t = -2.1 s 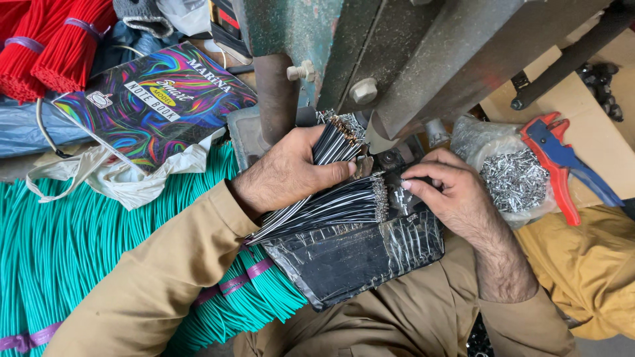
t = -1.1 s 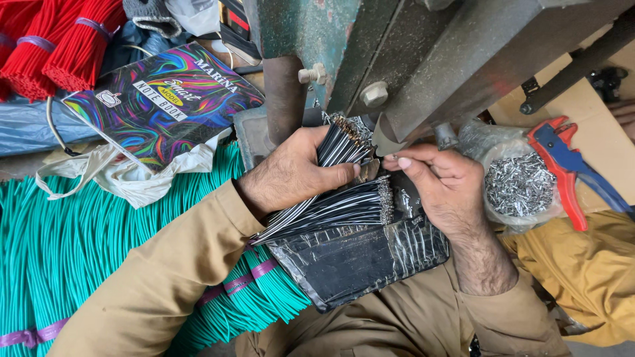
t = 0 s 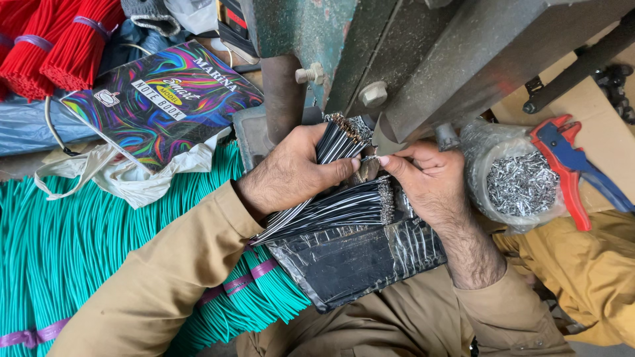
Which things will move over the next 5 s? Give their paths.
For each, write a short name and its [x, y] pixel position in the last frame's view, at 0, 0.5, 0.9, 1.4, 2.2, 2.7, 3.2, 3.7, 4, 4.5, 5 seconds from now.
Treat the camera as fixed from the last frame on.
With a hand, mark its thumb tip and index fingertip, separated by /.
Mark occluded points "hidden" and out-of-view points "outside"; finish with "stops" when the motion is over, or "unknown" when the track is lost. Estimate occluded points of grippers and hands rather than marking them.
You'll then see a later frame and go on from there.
right hand: [385, 160]/[383, 154] [388, 167]/[386, 159] [427, 203]/[420, 193] [402, 164]/[398, 156] [388, 159]/[388, 159] [404, 177]/[398, 167] [416, 183]/[415, 176] [393, 157]/[394, 156] [386, 160]/[385, 150] [387, 162]/[385, 154] [410, 203]/[409, 192]

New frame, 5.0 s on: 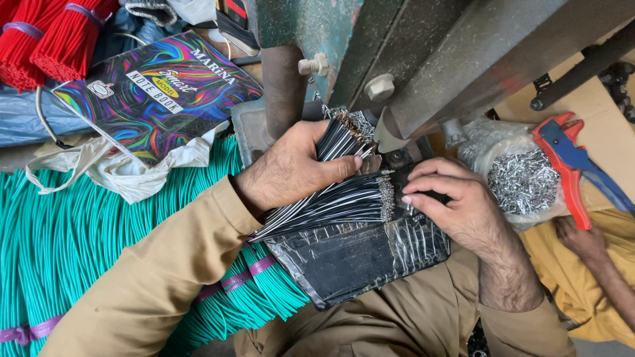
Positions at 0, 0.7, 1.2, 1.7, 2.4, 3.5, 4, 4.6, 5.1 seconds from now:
right hand: [410, 200]/[409, 189] [394, 154]/[394, 152] [386, 156]/[383, 148] [385, 157]/[382, 149] [410, 195]/[410, 187] [387, 157]/[386, 150] [416, 205]/[416, 191] [416, 176]/[414, 166] [388, 157]/[387, 150]

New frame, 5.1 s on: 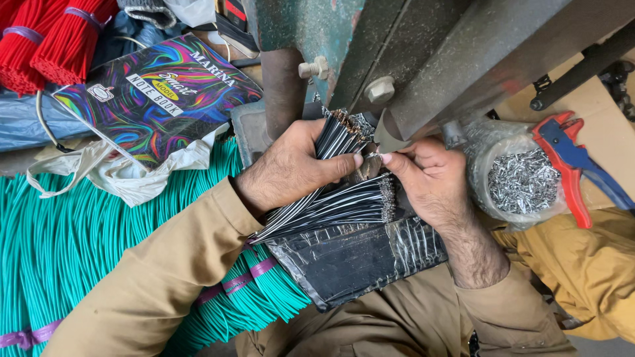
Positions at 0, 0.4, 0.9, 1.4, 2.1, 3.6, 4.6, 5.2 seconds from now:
left hand: [358, 162]/[359, 154] [355, 163]/[348, 162] [357, 164]/[353, 167] [360, 167]/[355, 159] [352, 162]/[353, 154] [354, 169]/[355, 168] [354, 164]/[347, 155] [363, 170]/[358, 167]
right hand: [388, 157]/[387, 151] [385, 157]/[385, 152] [419, 192]/[411, 185] [420, 201]/[419, 194] [391, 158]/[389, 150] [416, 205]/[418, 196] [386, 193]/[384, 187] [399, 181]/[400, 176]

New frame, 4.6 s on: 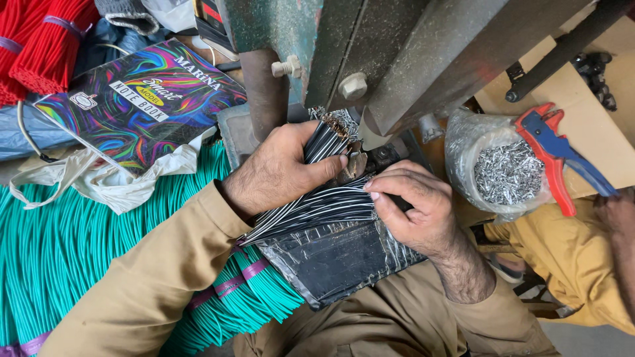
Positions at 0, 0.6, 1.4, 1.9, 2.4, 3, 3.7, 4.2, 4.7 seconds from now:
left hand: [343, 163]/[335, 154] [352, 168]/[347, 166] [346, 161]/[343, 159] [347, 159]/[343, 161] [351, 167]/[349, 162] [352, 170]/[346, 166] [352, 168]/[349, 170] [348, 164]/[345, 166] [348, 162]/[342, 162]
right hand: [376, 191]/[373, 184] [388, 177]/[389, 172] [373, 156]/[373, 149] [372, 154]/[370, 149] [375, 158]/[369, 151] [375, 186]/[378, 178] [480, 169]/[478, 156] [505, 159]/[502, 154] [436, 195]/[428, 187]

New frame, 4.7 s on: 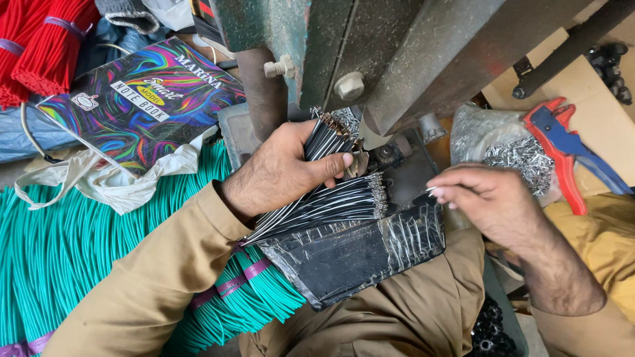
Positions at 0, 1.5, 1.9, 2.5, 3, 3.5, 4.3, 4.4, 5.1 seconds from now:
left hand: [350, 160]/[345, 160] [337, 152]/[331, 146] [336, 151]/[330, 145] [341, 154]/[332, 149] [342, 155]/[338, 159] [344, 155]/[339, 156] stops
right hand: [441, 193]/[433, 185] [403, 265]/[402, 252] [384, 298]/[387, 288] [425, 256]/[429, 245] [494, 226]/[490, 212] [508, 161]/[503, 156] [420, 212]/[415, 203] [423, 206]/[416, 197] [421, 187]/[419, 179]

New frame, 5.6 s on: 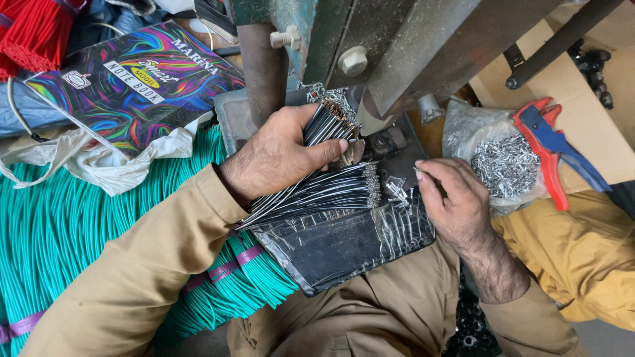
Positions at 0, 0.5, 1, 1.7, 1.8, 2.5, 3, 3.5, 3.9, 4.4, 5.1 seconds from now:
right hand: [424, 175]/[425, 167] [397, 149]/[394, 143] [369, 146]/[368, 141] [389, 164]/[383, 156] [400, 178]/[392, 169] [398, 183]/[391, 175] [395, 183]/[391, 175] [400, 151]/[396, 144] [376, 141]/[373, 136] [370, 144]/[368, 136] [403, 179]/[398, 170]

